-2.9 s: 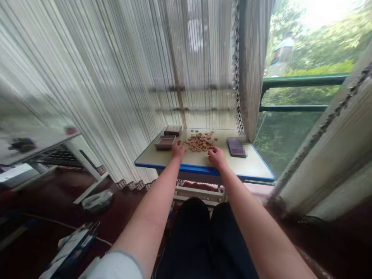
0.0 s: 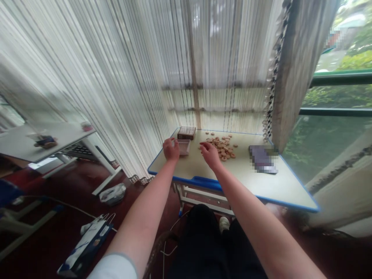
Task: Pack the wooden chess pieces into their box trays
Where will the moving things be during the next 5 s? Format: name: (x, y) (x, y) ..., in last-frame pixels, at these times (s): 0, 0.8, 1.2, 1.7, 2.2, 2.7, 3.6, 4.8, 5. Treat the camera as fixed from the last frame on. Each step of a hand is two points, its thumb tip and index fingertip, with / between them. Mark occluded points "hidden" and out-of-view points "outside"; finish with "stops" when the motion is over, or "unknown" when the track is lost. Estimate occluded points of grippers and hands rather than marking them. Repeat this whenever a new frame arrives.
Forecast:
pale lilac box tray with brown bottom: (182, 146) (181, 143) (201, 147) (225, 173) stops
left hand: (176, 140)/(175, 138) (170, 144)/(170, 142) (192, 152)/(191, 149) (214, 173)/(214, 164) (211, 155)/(212, 152) (219, 142)/(219, 140) (214, 141)/(215, 141) stops
right hand: (202, 146)/(199, 143) (187, 148)/(188, 143) (211, 150)/(211, 143) (240, 176)/(238, 170) (240, 161)/(236, 158) (225, 141)/(222, 139) (225, 135)/(223, 135) (228, 144)/(226, 142) (231, 147)/(229, 144)

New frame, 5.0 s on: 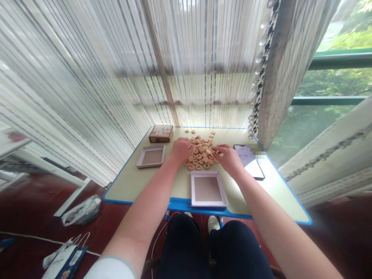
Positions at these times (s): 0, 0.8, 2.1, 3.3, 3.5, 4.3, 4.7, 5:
pale lilac box tray with brown bottom: (208, 190) (208, 190) (213, 182) (213, 186) (213, 185) stops
round wooden chess piece with red character: hidden hidden (208, 175) (198, 172) stops
left hand: (194, 145)/(193, 145) (201, 172)/(197, 168) (196, 171)/(195, 169) (198, 172)/(197, 170) (197, 172)/(197, 170) (196, 172)/(196, 170) (198, 154)/(198, 150) (200, 158)/(200, 157)
right hand: (214, 153)/(211, 149) (219, 151)/(216, 146) (208, 176)/(207, 177) (201, 180)/(200, 178) (200, 179)/(197, 178) (200, 178)/(197, 174) (206, 160)/(207, 158) (209, 156)/(211, 160)

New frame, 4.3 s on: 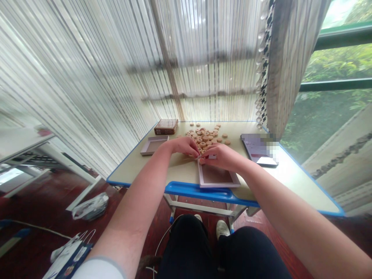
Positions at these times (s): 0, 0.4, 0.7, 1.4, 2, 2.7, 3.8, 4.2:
left hand: (199, 156)/(199, 156) (202, 141)/(202, 138) (204, 145)/(204, 145) (195, 145)/(199, 142) (191, 144)/(192, 145) (192, 144)/(194, 144) (202, 148)/(204, 146) (194, 146)/(197, 144)
right hand: (203, 161)/(200, 159) (210, 147)/(211, 146) (213, 143)/(216, 148) (212, 146)/(213, 145) (224, 140)/(220, 139) (211, 141)/(208, 136) (218, 140)/(215, 141) (218, 139)/(217, 141)

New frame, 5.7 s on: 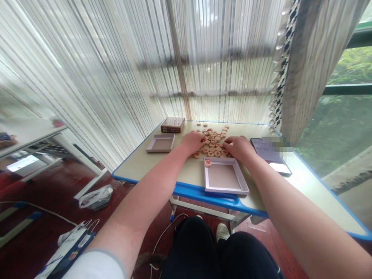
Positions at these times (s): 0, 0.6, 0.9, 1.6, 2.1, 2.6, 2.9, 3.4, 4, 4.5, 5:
left hand: (205, 143)/(204, 143) (201, 140)/(204, 140) (206, 142)/(208, 143) (210, 144)/(206, 144) (206, 144)/(208, 144) (214, 147)/(213, 146) (213, 143)/(210, 145) (212, 142)/(217, 141) (209, 143)/(211, 144) (211, 143)/(215, 142) (207, 139)/(210, 142)
right hand: (224, 143)/(224, 144) (219, 148)/(220, 148) (218, 150)/(221, 149) (214, 148)/(212, 150) (217, 151)/(216, 148) (221, 151)/(213, 148) (231, 144)/(225, 137) (220, 143)/(216, 140) (222, 143)/(220, 145) (219, 142)/(216, 139) (221, 142)/(218, 142)

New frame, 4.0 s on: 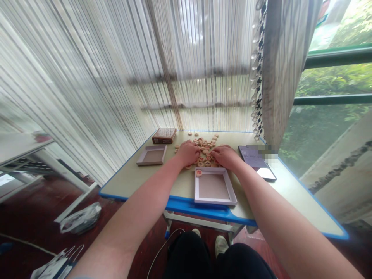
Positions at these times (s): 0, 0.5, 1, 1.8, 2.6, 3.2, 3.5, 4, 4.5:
pale lilac box tray with brown bottom: (214, 187) (214, 187) (214, 187) (214, 187) (213, 180) stops
round wooden chess piece with red character: hidden hidden hidden hidden (213, 150) (210, 173) (205, 176) (202, 176) (200, 174)
left hand: (199, 152)/(201, 152) (202, 152)/(206, 150) (197, 148)/(200, 151) (197, 167)/(196, 171) (198, 164)/(196, 166) stops
right hand: (212, 151)/(211, 153) (209, 151)/(206, 148) (210, 151)/(208, 150) (220, 151)/(217, 151) (211, 152)/(212, 147) (211, 177)/(212, 173) (206, 180)/(205, 177) (205, 179)/(202, 174) (201, 178)/(200, 174)

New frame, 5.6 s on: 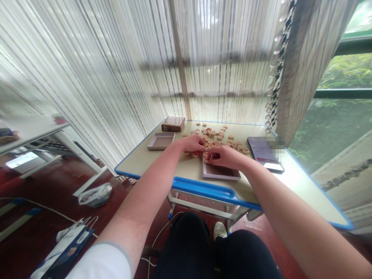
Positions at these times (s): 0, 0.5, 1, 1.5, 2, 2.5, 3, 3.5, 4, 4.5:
round wooden chess piece: hidden hidden hidden hidden hidden (213, 122) (214, 117) (221, 113) (218, 117) hidden
left hand: (206, 151)/(204, 153) (204, 148)/(204, 151) (206, 136)/(205, 136) (199, 133)/(203, 132) (196, 137)/(202, 135) (199, 136)/(203, 128) (201, 136)/(202, 135) (197, 138)/(201, 136) (197, 134)/(203, 132) (200, 134)/(201, 133)
right hand: (210, 162)/(208, 160) (212, 151)/(212, 150) (219, 140)/(219, 137) (211, 131)/(209, 130) (214, 134)/(215, 134) (211, 123)/(214, 123) (212, 116)/(215, 117) (220, 112)/(222, 113) (216, 117)/(218, 117) (206, 125)/(205, 123)

